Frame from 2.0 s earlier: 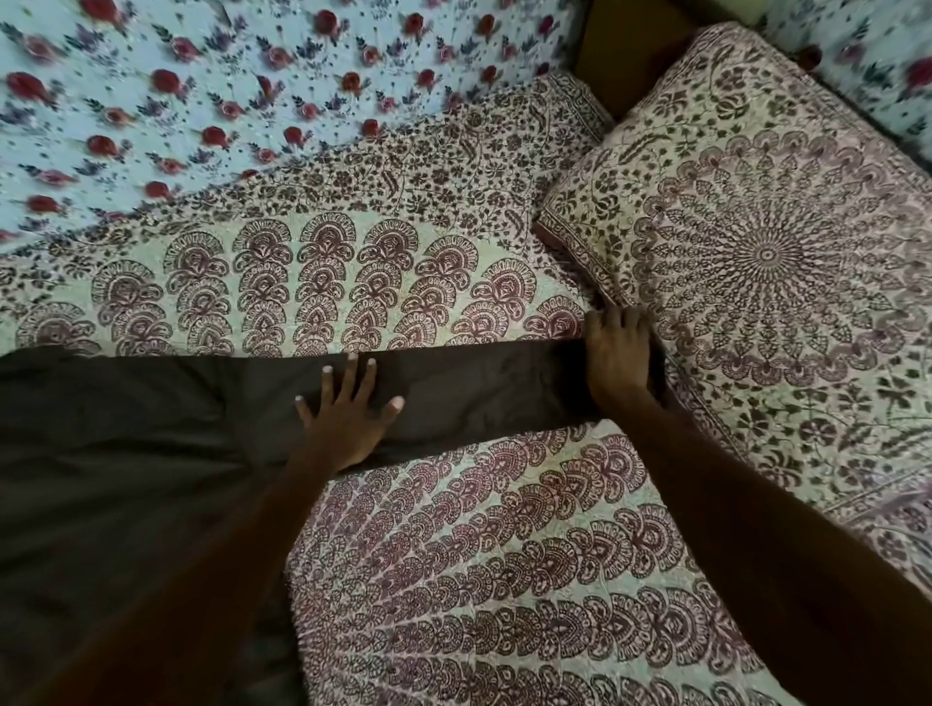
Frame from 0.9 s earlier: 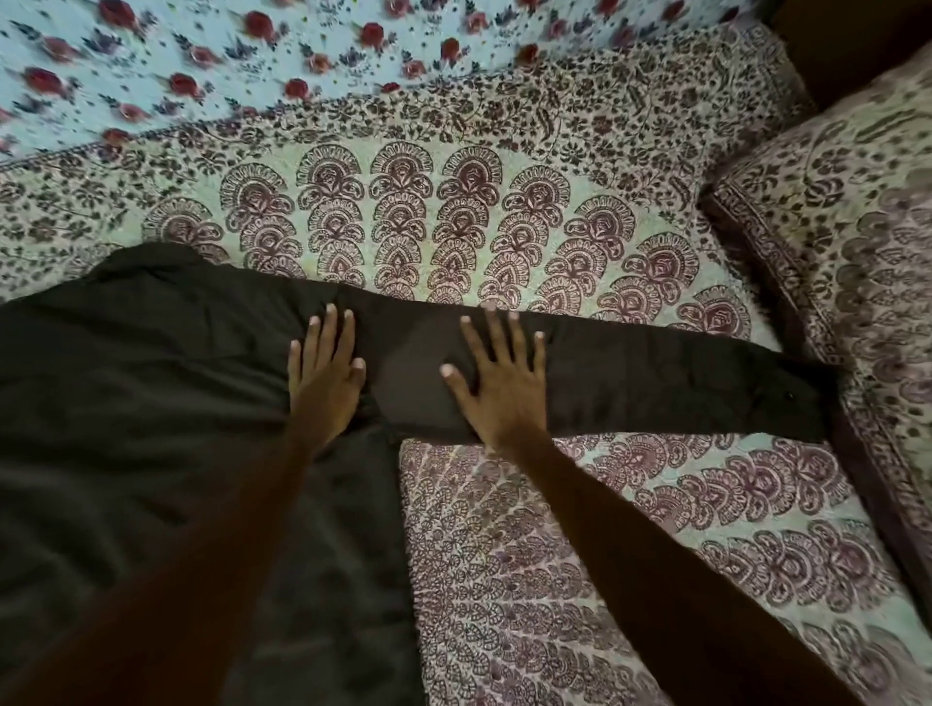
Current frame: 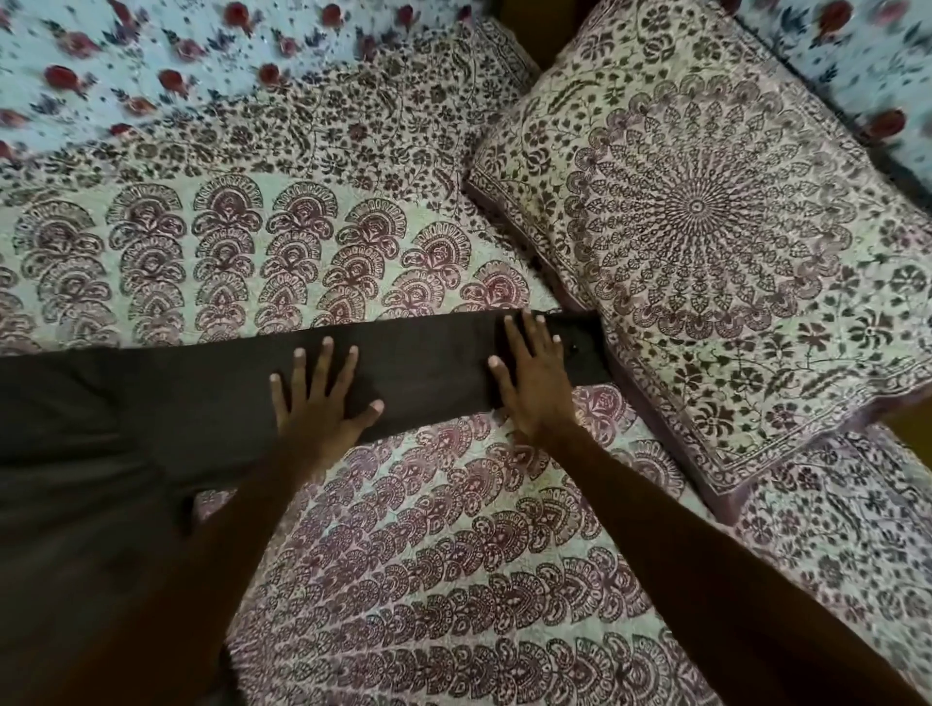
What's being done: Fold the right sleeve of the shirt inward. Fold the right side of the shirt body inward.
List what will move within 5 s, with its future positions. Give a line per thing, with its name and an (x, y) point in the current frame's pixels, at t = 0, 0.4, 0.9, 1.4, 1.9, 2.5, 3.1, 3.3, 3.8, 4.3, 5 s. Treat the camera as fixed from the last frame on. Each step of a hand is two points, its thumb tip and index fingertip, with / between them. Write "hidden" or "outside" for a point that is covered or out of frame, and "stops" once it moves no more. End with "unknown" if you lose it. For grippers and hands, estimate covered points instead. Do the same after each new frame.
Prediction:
dark brown long-sleeved shirt: (66, 524) (66, 524) (66, 524) outside outside outside outside outside outside outside outside
left hand: (383, 399)/(352, 347) (134, 468)/(161, 444) (107, 443)/(102, 387) (41, 353)/(52, 341) outside outside outside outside outside outside outside
right hand: (499, 354)/(513, 319) (296, 557)/(298, 553) (160, 651)/(205, 632) (101, 647)/(112, 602) outside outside outside outside outside outside outside

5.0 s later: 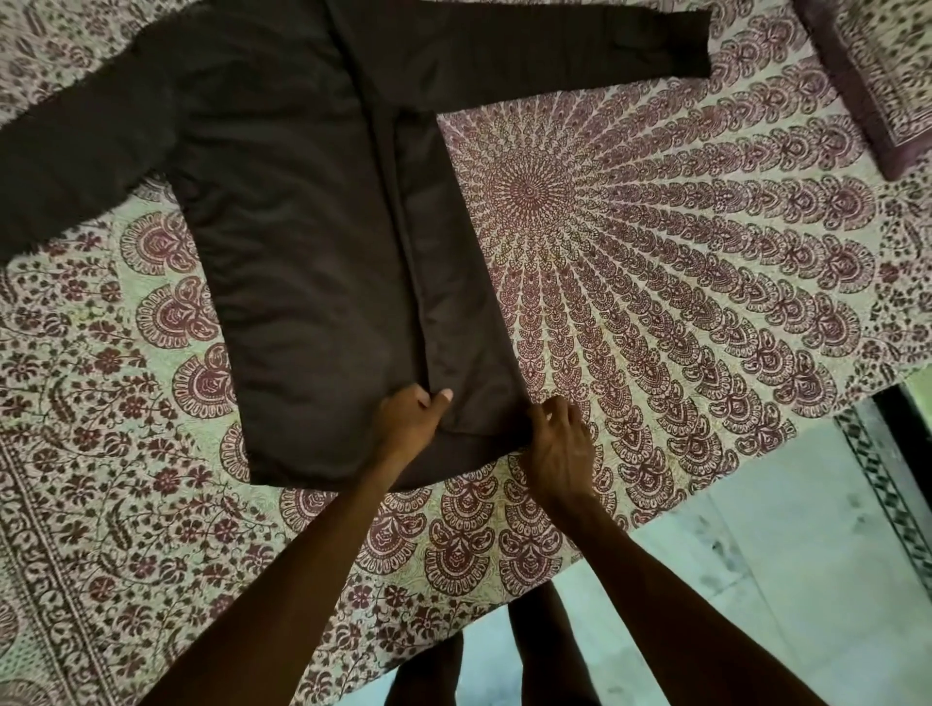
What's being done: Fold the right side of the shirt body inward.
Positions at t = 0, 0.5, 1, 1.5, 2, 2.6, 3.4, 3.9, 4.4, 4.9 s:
dark brown long-sleeved shirt: (335, 218) (335, 212) (338, 216) (335, 218) (320, 188) (298, 156) (311, 181) (359, 230) (355, 229) (343, 232)
left hand: (450, 388)/(431, 419) (445, 403)/(440, 407) (462, 398)/(447, 410) (435, 330)/(419, 352) (405, 139)/(382, 95) (342, 129)/(339, 124) (341, 122)/(341, 147) (379, 138)/(375, 175) (335, 116)/(313, 123) (338, 145)/(314, 140)
right hand: (536, 438)/(533, 415) (493, 416)/(512, 405) (516, 413)/(530, 404) (474, 381)/(485, 334) (485, 135)/(484, 91) (445, 115)/(449, 127) (488, 134)/(508, 139) (452, 246)/(459, 247) (446, 289)/(448, 292) (447, 331)/(448, 328)

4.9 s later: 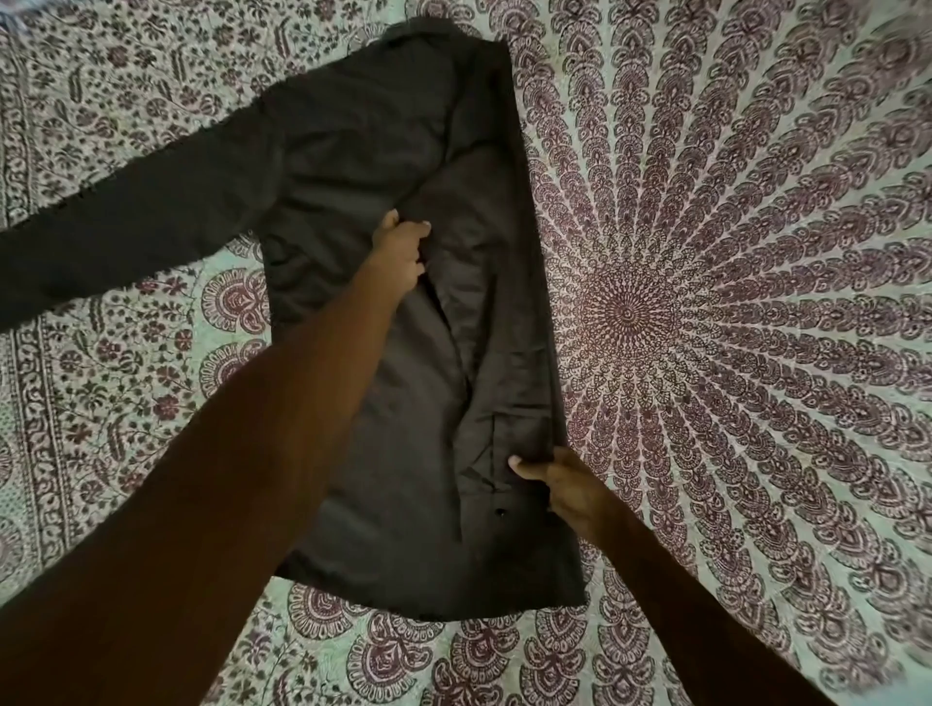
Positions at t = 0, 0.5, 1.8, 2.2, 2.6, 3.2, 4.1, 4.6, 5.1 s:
dark brown long-sleeved shirt: (415, 328) (414, 336) (403, 276) (416, 271) (420, 275) (424, 277) (425, 277) (428, 282) (435, 281)
left hand: (430, 231)/(407, 218) (401, 217)/(372, 206) (411, 152)/(412, 196) (459, 173)/(454, 183) (445, 184)/(440, 177) (438, 175)/(470, 113) (460, 172)/(478, 110) (474, 163)/(491, 98) (490, 143)/(497, 94)
right hand: (500, 468)/(503, 453) (521, 397)/(558, 372) (484, 65)/(497, 81) (496, 58)/(499, 83) (509, 80)/(513, 98) (492, 151)/(512, 147) (532, 225)/(542, 254) (506, 336)/(522, 331) (506, 357)/(541, 357)

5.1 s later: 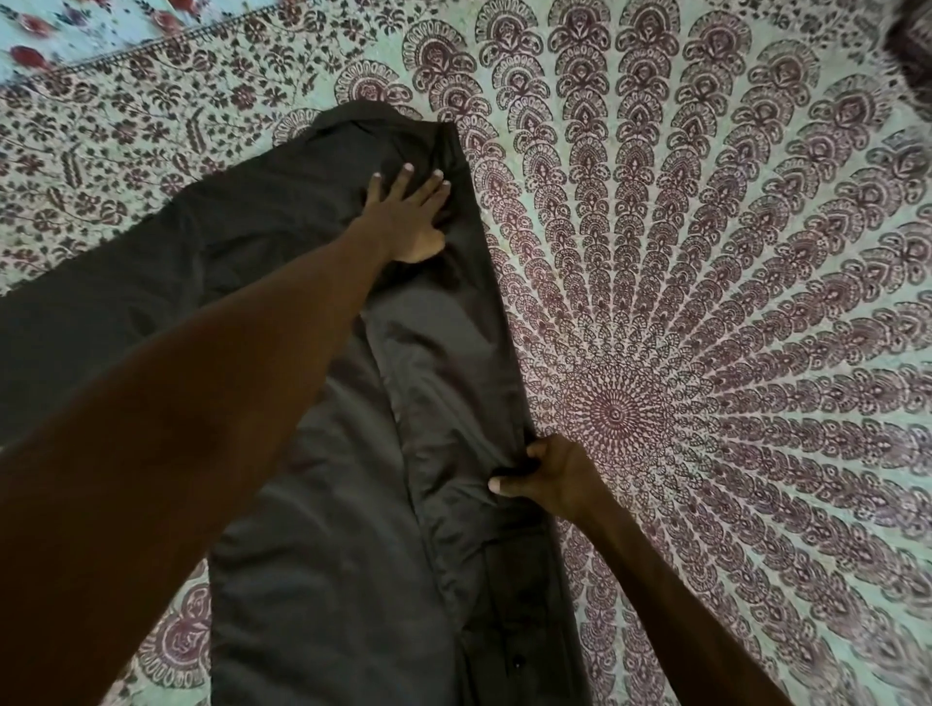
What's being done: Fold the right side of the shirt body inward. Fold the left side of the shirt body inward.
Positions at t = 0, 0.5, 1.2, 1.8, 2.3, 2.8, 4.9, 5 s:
dark brown long-sleeved shirt: (393, 408) (368, 418) (372, 453) (378, 488) (363, 498) (363, 498) (393, 417) (399, 414)
left hand: (443, 235)/(445, 181) (478, 350)/(462, 304) (499, 481)/(480, 410) (514, 515)/(495, 443) (506, 498)/(487, 435) (424, 395)/(393, 333) (340, 155)/(338, 157) (358, 161)/(351, 159)
right hand: (485, 490)/(526, 478) (501, 508)/(548, 516) (529, 587)/(548, 567) (538, 634)/(585, 597) (523, 630)/(560, 587) (441, 547)/(452, 488) (435, 431)/(436, 425) (445, 434)/(445, 424)

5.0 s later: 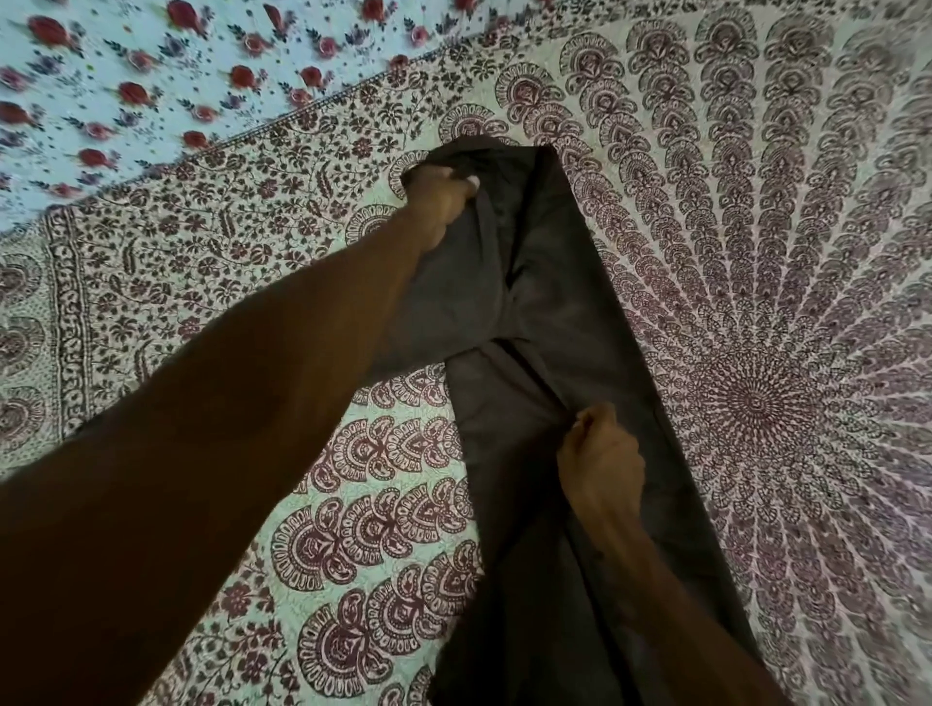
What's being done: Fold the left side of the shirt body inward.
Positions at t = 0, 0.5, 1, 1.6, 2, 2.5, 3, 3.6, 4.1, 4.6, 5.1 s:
dark brown long-sleeved shirt: (539, 408) (547, 414) (557, 431) (572, 439) (581, 442) (578, 444) (569, 437) (566, 423) (566, 423) (571, 413) (550, 429)
left hand: (480, 181)/(468, 182) (502, 212)/(485, 193) (508, 476)/(514, 477) (620, 670)/(596, 645) outside outside outside outside (290, 375)/(278, 342) (283, 403)/(287, 406) (419, 402)/(433, 403)
right hand: (586, 425)/(581, 417) (597, 437)/(596, 423) (566, 518)/(632, 470) (698, 693)/(674, 676) outside outside outside (633, 686)/(649, 680) (417, 419)/(406, 431) (391, 356)/(392, 371) (455, 537)/(457, 501)

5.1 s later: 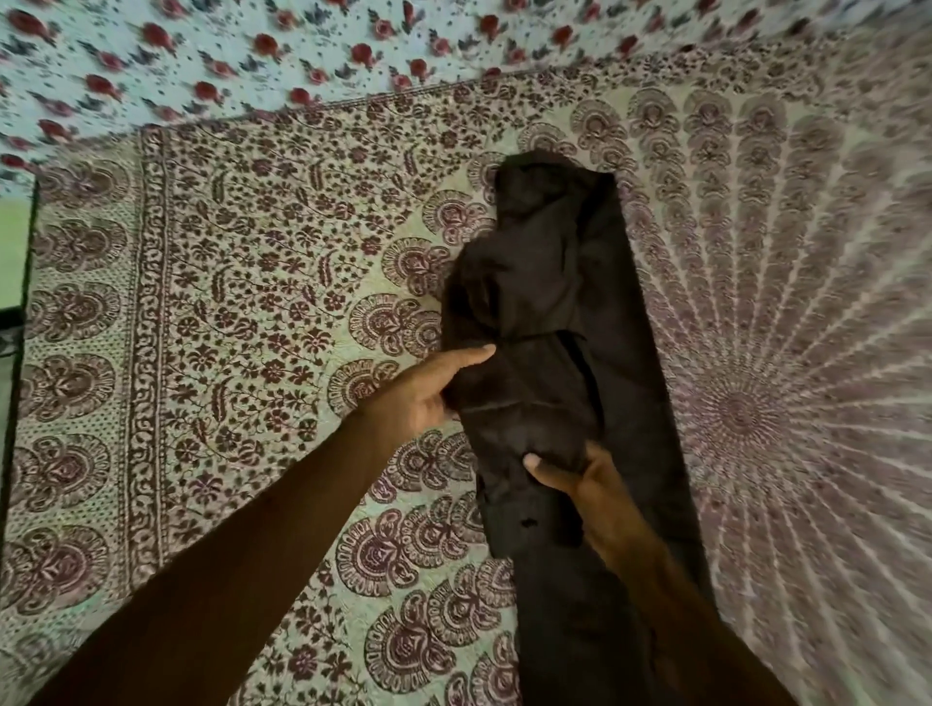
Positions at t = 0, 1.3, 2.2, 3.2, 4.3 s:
dark brown long-sleeved shirt: (575, 408) (574, 422) (574, 419) (556, 393) (553, 390)
left hand: (497, 355)/(501, 360) (543, 359)/(533, 361) (538, 367)/(519, 366) (524, 208)/(505, 228) (492, 219)/(487, 217)
right hand: (522, 459)/(525, 433) (604, 583)/(597, 574) (623, 489)/(630, 487) (599, 331)/(599, 313) (616, 340)/(615, 304)

